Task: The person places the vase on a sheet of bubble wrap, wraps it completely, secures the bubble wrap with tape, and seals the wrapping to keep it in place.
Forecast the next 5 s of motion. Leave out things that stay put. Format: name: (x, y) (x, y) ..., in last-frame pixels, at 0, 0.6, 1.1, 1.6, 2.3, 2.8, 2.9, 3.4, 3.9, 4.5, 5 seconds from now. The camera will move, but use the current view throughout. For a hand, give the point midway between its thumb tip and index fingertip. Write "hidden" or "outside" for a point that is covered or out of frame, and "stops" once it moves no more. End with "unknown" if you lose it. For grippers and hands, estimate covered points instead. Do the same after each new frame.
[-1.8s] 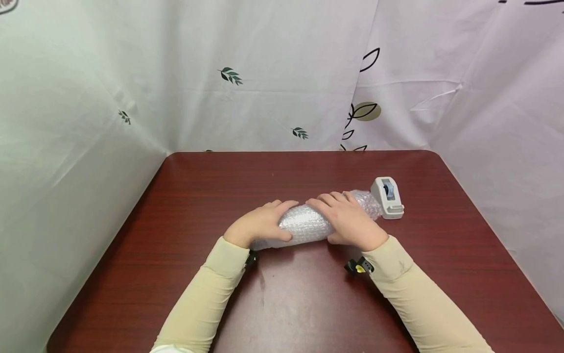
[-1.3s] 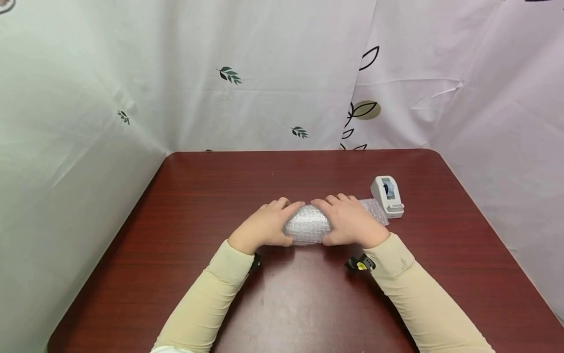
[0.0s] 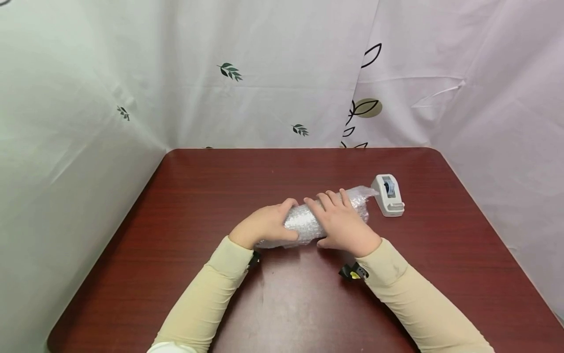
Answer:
vase rolled in bubble wrap: (313, 219) (311, 219) (310, 219) (310, 212) (312, 202) stops
left hand: (292, 223) (292, 224) (288, 224) (286, 213) (288, 205) (288, 214) stops
right hand: (310, 224) (311, 220) (313, 221) (311, 209) (398, 189) (394, 202) (394, 201) (393, 200) (393, 199) (400, 198) (401, 199)

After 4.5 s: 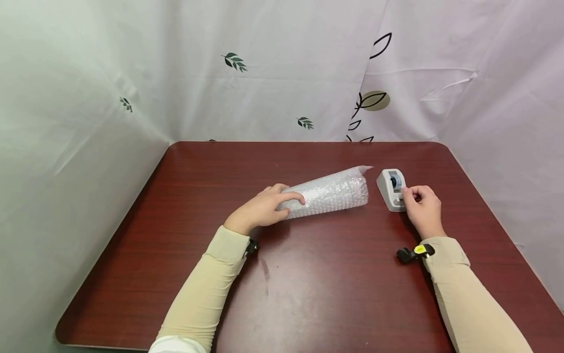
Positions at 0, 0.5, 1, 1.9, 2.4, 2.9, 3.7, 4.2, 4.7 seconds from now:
piece of clear tape: hidden hidden hidden (403, 202) (399, 203) (398, 206) (340, 205) (322, 190) (320, 192)
right hand: (407, 193) (408, 195) (410, 197) (407, 211) (404, 212) (402, 216) (339, 210) (320, 195) (321, 196)

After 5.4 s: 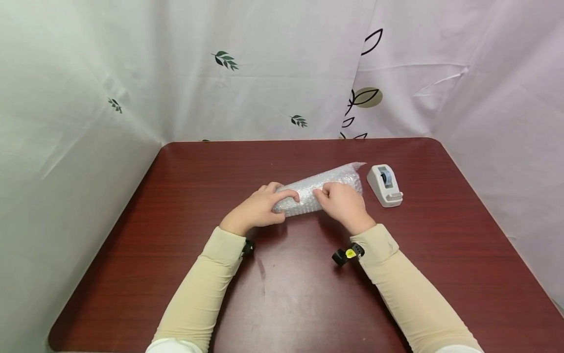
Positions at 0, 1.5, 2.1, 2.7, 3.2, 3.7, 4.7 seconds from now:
vase rolled in bubble wrap: (311, 194) (313, 193) (313, 185) (309, 186) (301, 176) (300, 173) hidden
left hand: (285, 208) (288, 209) (286, 200) (293, 191) (284, 185) (281, 182) unknown
right hand: (319, 198) (331, 186) (320, 192) (314, 182) (315, 173) (316, 171) unknown

